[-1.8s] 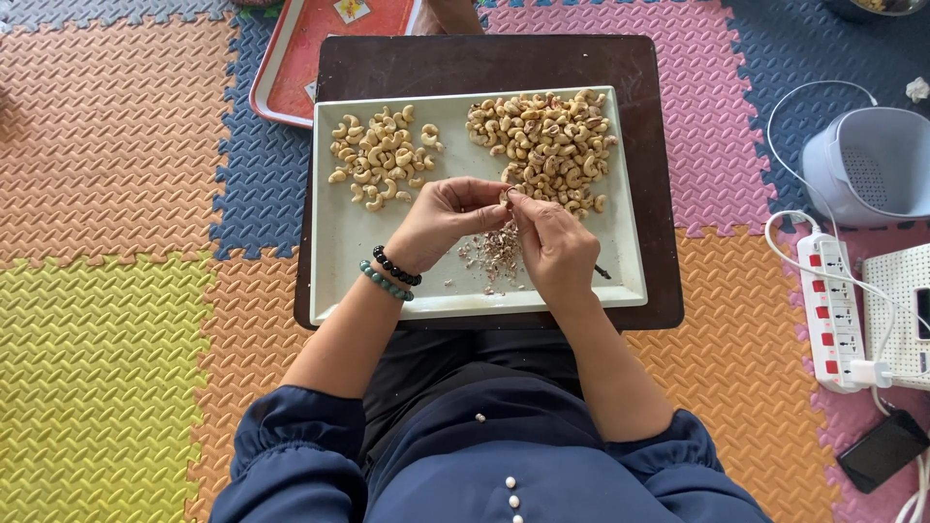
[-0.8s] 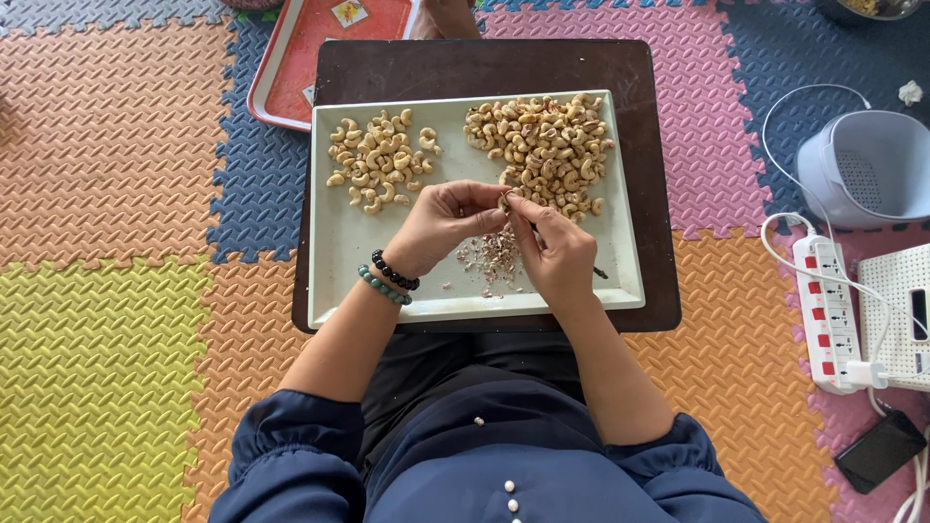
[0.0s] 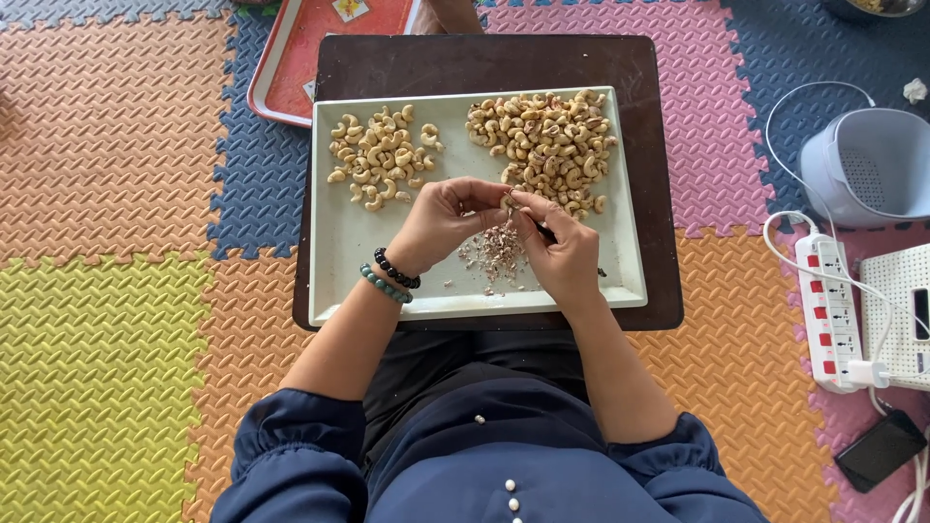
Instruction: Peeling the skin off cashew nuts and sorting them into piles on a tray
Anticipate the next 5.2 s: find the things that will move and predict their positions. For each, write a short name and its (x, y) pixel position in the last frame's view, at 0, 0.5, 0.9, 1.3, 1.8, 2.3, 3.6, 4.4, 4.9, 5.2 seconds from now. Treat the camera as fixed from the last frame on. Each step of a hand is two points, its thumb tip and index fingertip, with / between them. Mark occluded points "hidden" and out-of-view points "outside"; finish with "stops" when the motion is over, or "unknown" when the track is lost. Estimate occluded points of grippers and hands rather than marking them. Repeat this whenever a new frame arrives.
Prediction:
small black-handled peeling knife: (551, 237) (551, 237) (555, 234) (553, 235) (553, 236) (550, 237) (575, 233) (582, 226) (568, 225) (555, 222)
left hand: (507, 220)/(505, 191) (507, 220)/(505, 193) (508, 217)/(505, 192) (507, 215)/(503, 193) (508, 218)/(504, 191) (505, 214)/(502, 193) (426, 147)/(427, 142) (512, 180)/(514, 161) (517, 194)/(518, 164) (515, 194)/(516, 167)
right hand: (516, 215)/(514, 196) (514, 214)/(512, 199) (521, 207)/(516, 194) (515, 207)/(507, 195) (518, 207)/(514, 194) (512, 211)/(506, 198) (547, 200)/(543, 186) (560, 198)/(561, 181) (537, 198)/(534, 183) (523, 196)/(525, 181)

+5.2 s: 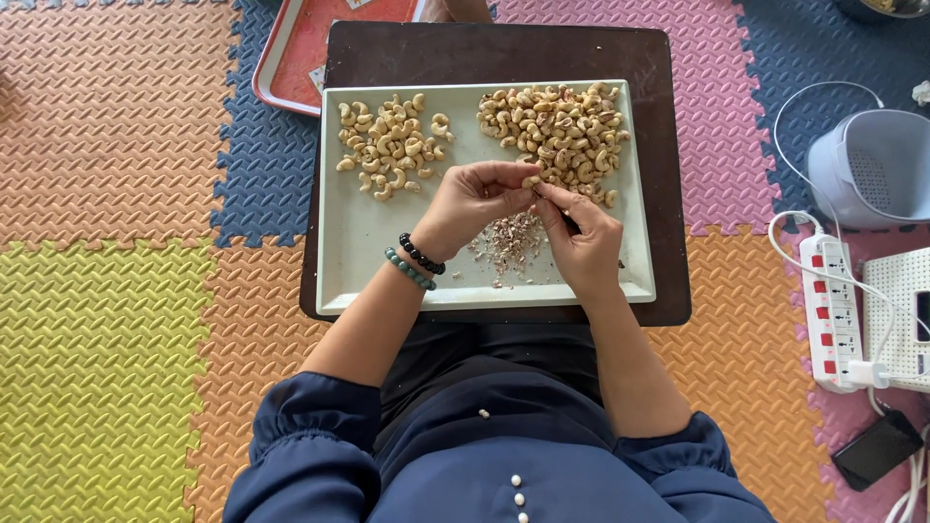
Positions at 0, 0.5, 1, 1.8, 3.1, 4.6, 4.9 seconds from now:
left hand: (531, 195)/(532, 168) (523, 200)/(524, 176) (512, 188)/(511, 173) (516, 194)/(515, 172) (500, 164)/(510, 173) (507, 171)/(515, 173) (510, 172)/(517, 174)
right hand: (540, 198)/(542, 183) (532, 207)/(536, 184) (526, 191)/(521, 174) (525, 200)/(526, 174) (530, 192)/(525, 174) (530, 189)/(525, 179) (531, 187)/(525, 182)

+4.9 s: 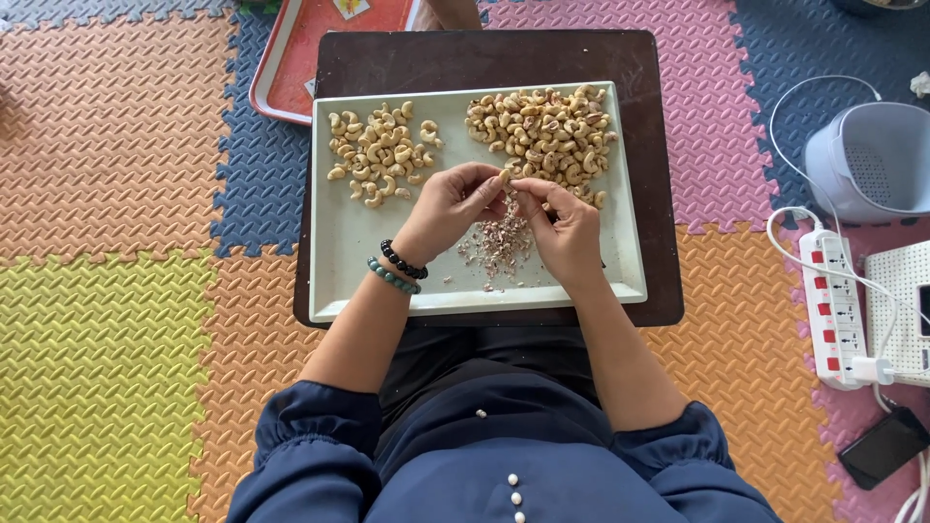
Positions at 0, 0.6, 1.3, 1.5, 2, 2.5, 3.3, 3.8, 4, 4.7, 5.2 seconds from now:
left hand: (495, 175)/(503, 176) (494, 178)/(500, 169) (502, 184)/(505, 163) (502, 187)/(507, 163) (506, 189)/(505, 161) (511, 197)/(506, 173) stops
right hand: (516, 189)/(509, 185) (517, 191)/(515, 174) (518, 192)/(518, 171) (516, 194)/(522, 169) (515, 197)/(521, 170) (517, 194)/(520, 172) (520, 193)/(522, 170) (520, 198)/(524, 173) (520, 194)/(520, 175) (516, 195)/(514, 178) (524, 194)/(523, 173)

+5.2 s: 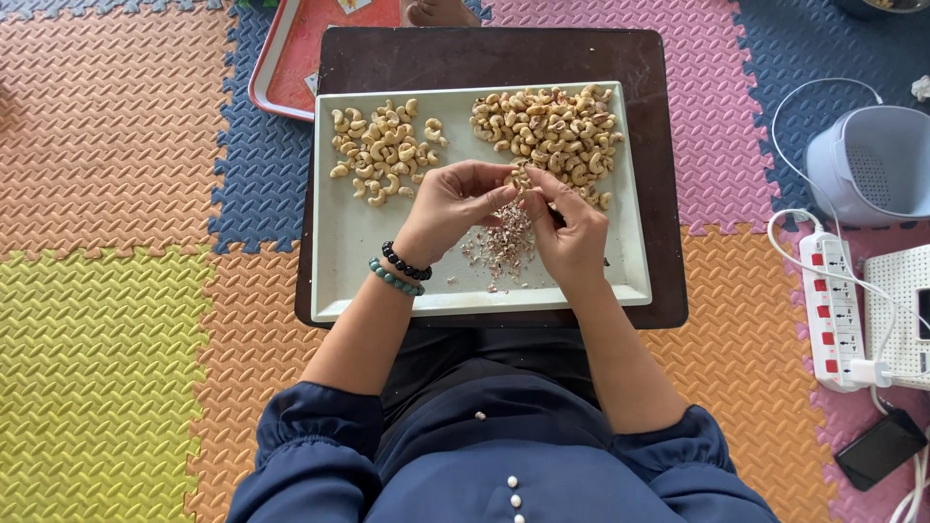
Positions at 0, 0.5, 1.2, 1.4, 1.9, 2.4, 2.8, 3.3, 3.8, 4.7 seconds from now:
small black-handled peeling knife: (559, 219) (567, 222) (561, 222) (560, 224) (560, 221) (590, 213) (575, 221) (560, 223) (565, 219) (568, 220)
left hand: (516, 191)/(511, 171) (515, 191)/(509, 182) (508, 184)/(505, 184) (505, 175)/(503, 180) (499, 167)/(502, 165) (440, 133)/(438, 125) (514, 188)/(519, 181) (508, 181)/(519, 162) (516, 182)/(523, 160) (515, 190)/(518, 177)
right hand: (528, 192)/(527, 171) (521, 193)/(517, 180) (521, 194)/(518, 176) (526, 189)/(520, 170) (530, 190)/(525, 170) (574, 179)/(567, 161) (553, 187)/(545, 172) (530, 198)/(533, 175) (537, 190)/(536, 169) (525, 194)/(527, 172)

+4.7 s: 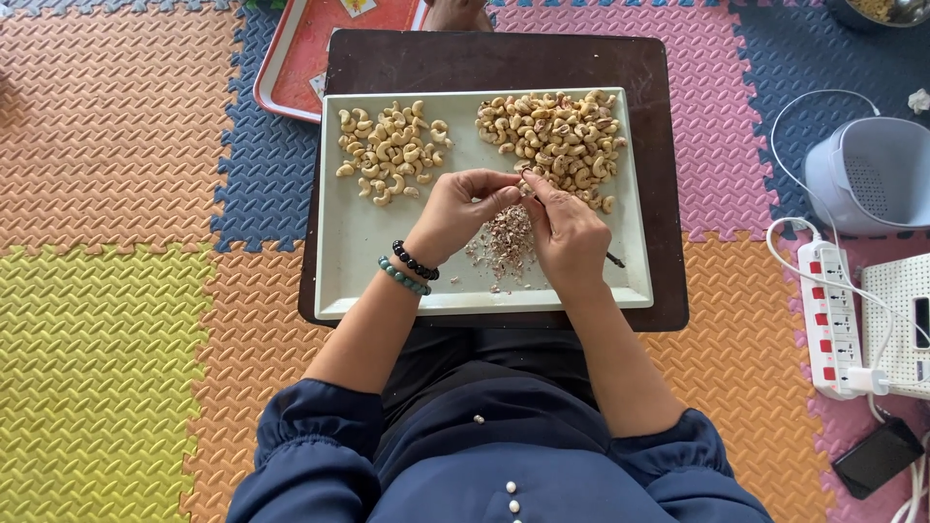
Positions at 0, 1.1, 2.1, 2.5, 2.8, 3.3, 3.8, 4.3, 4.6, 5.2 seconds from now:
left hand: (515, 194)/(517, 181) (518, 195)/(519, 176) (514, 191)/(509, 187) (506, 181)/(512, 167) (512, 189)/(515, 170) (518, 194)/(520, 168) (516, 196)/(515, 177) (514, 195)/(515, 177) (515, 191)/(515, 184) (502, 176)/(510, 177)

